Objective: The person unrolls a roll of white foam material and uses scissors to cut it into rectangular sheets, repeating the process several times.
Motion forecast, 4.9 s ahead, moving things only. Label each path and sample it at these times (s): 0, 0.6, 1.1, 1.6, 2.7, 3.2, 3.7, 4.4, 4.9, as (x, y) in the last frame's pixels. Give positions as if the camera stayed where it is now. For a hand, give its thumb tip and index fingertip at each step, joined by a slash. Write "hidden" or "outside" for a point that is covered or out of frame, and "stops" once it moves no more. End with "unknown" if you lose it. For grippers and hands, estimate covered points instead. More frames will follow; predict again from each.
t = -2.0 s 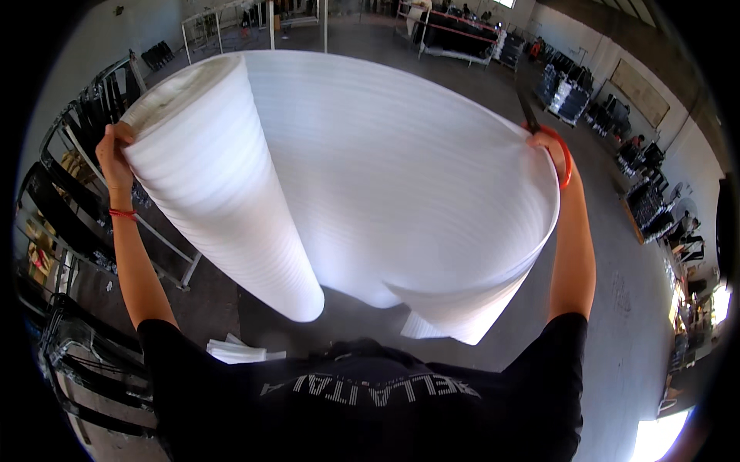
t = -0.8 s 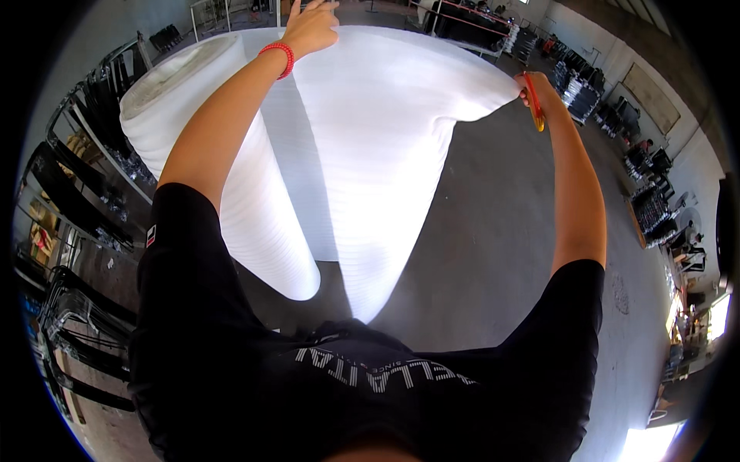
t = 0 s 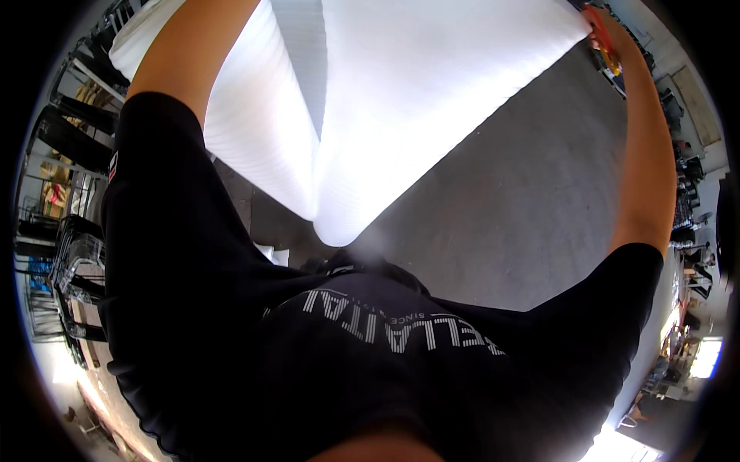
white foam roll: (254, 115) (238, 102) (219, 64) (203, 68) (186, 60) (266, 142) (248, 123) (216, 70) (210, 58)
red and yellow scissors: (597, 29) (574, 51) (580, 51) (583, 45) (562, 72) (490, 149) (427, 172) (572, 187) (640, 169)
left hand: outside outside (507, 13)/(504, 1) (539, 47)/(535, 18) (491, 6)/outside outside outside (473, 60)/(506, 63) (489, 81)/(493, 85)
right hand: (554, 6)/(561, 14) (560, 31)/(564, 37) (577, 35)/(571, 35) (586, 35)/(595, 50) (566, 62)/(555, 51) (485, 148)/(485, 124) (420, 169)/(418, 154) (563, 179)/(570, 153) (637, 186)/(625, 166)

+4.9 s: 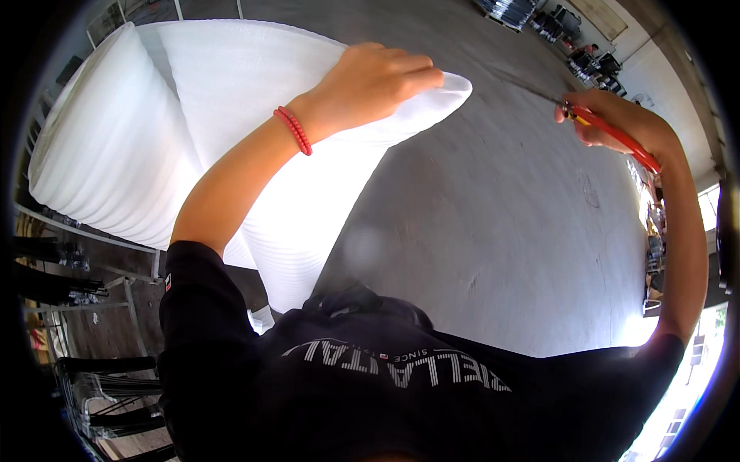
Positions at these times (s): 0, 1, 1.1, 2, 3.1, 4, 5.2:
white foam roll: (127, 150) (115, 155) (115, 151) (108, 159) (105, 168) (134, 209) (219, 270)
red and yellow scissors: (584, 117) (543, 79) (542, 79) (527, 90) (490, 87) (500, 95) (475, 99)
left hand: (416, 80)/(422, 83) (425, 89)/(427, 94) (428, 89)/(427, 93) (424, 86)/(430, 97) (301, 91)/(309, 72) (360, 185)/(355, 150) (538, 163)/(511, 118)
right hand: (586, 134)/(569, 118) (571, 90)/(567, 89) (570, 89)/(567, 88) (539, 98)/(541, 95) (511, 106)/(520, 103) (518, 121)/(521, 113) (488, 99)/(493, 80)

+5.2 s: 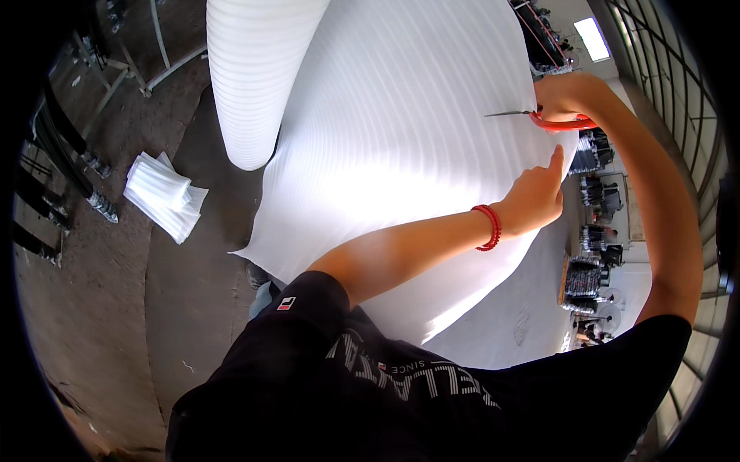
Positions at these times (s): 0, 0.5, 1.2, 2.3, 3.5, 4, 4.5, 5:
white foam roll: (254, 64) (248, 76) (246, 86) (237, 119) (249, 81) (244, 102) (238, 113) (237, 131)
red and yellow scissors: (541, 118) (535, 107) (515, 103) (475, 101) (473, 199) (538, 156) (476, 109) (467, 113)
left hand: (555, 190)/(554, 149) (551, 187)/(543, 147) (555, 191)/(552, 142) (563, 200)/(562, 144) (435, 175)/(420, 145) (463, 226)/(447, 177) (480, 228)/(472, 175) (480, 224)/(465, 174)
right hand: (551, 122)/(560, 118) (570, 118)/(549, 114) (546, 104)/(546, 104) (493, 99)/(498, 98) (463, 202)/(458, 193) (527, 151)/(521, 156) (492, 118)/(497, 112) (485, 115)/(484, 112)

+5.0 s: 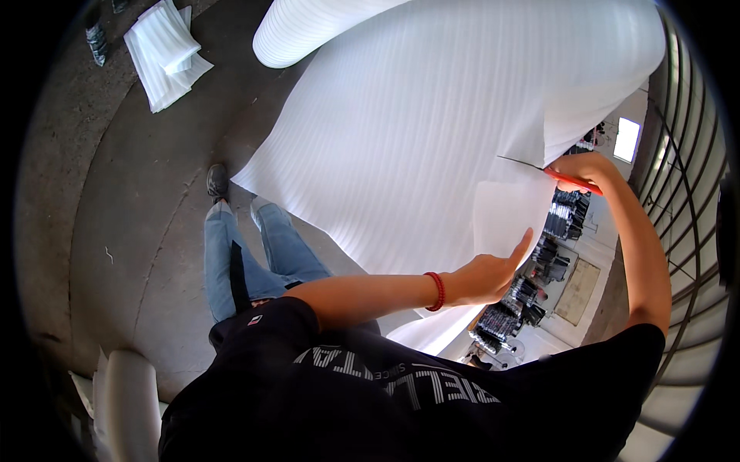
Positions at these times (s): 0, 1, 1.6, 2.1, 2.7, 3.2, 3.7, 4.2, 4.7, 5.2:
white foam roll: (312, 21) (283, 43) (287, 37) (294, 35) (305, 36) (368, 7) outside outside (361, 1) (362, 2)
red and yellow scissors: (553, 173) (567, 185) (555, 183) (518, 167) (487, 155) (438, 141) (411, 135) (379, 120) (375, 116) (383, 124)
left hand: (508, 278)/(527, 230) (476, 285)/(494, 238) (479, 287)/(497, 240) (483, 294)/(501, 243) (479, 306)/(498, 252) (461, 324)/(484, 283) (444, 328)/(463, 305) (436, 311)/(454, 307) (351, 143)/(331, 122) (345, 149)/(345, 137)
right hand: (564, 186)/(567, 185) (584, 203)/(568, 196) (561, 189)/(558, 194) (528, 176)/(528, 183) (494, 160)/(494, 163) (446, 146)/(448, 150) (402, 138)/(406, 145) (381, 139)/(385, 147) (383, 131)/(387, 135) (388, 124)/(392, 126)

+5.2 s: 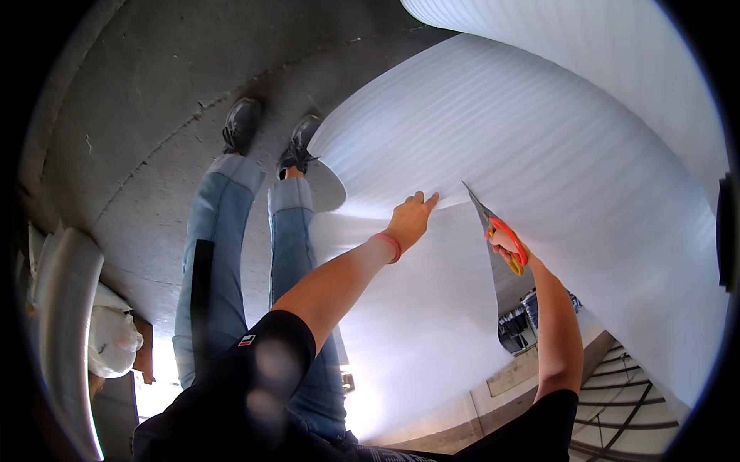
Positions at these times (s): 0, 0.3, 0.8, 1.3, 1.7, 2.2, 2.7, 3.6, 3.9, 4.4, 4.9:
white foam roll: (601, 49) (597, 37) (601, 34) (603, 39) (600, 30) (584, 24) (556, 14) outside outside outside outside
red and yellow scissors: (494, 225) (487, 224) (478, 231) (481, 247) (473, 233) (459, 208) (422, 181) (368, 152) (389, 161) (418, 185) (431, 179)
left hand: (423, 213)/(435, 195) (419, 234)/(439, 209) (409, 241)/(427, 213) (406, 250)/(424, 221) (407, 253)/(424, 223) (410, 254)/(424, 225) (399, 273)/(412, 241) (375, 351)/(389, 323) (357, 343)/(365, 312) (345, 332)/(352, 317) (353, 343)/(368, 321)
right hand: (500, 232)/(501, 238) (488, 234)/(490, 238) (470, 236)/(476, 245) (482, 255)/(485, 258) (471, 239)/(471, 242) (460, 217)/(458, 218) (425, 189)/(427, 196) (373, 160)/(376, 161) (394, 174)/(391, 173) (411, 195)/(416, 199) (431, 196)/(423, 188)

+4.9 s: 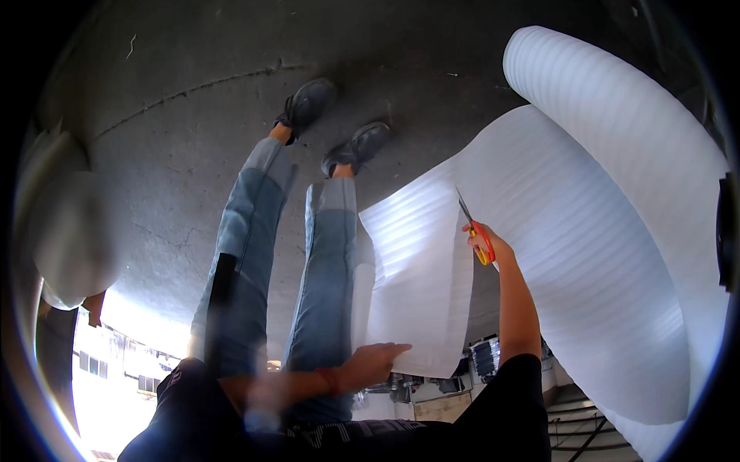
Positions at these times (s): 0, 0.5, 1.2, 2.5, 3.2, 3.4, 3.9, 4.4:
white foam roll: (630, 127) (627, 127) (667, 174) (667, 174) hidden hidden hidden hidden
red and yellow scissors: (475, 228) (452, 184) (581, 178) (488, 413) hidden hidden hidden hidden
rectangular white foam sheet: hidden hidden (394, 209) (629, 373) stops
left hand: (389, 362)/(409, 345) (390, 374)/(412, 352) (285, 144)/(298, 123) unknown
right hand: (472, 242)/(464, 233) (442, 187)/(446, 190) (569, 170)/(565, 166) (480, 413)/(488, 405) unknown

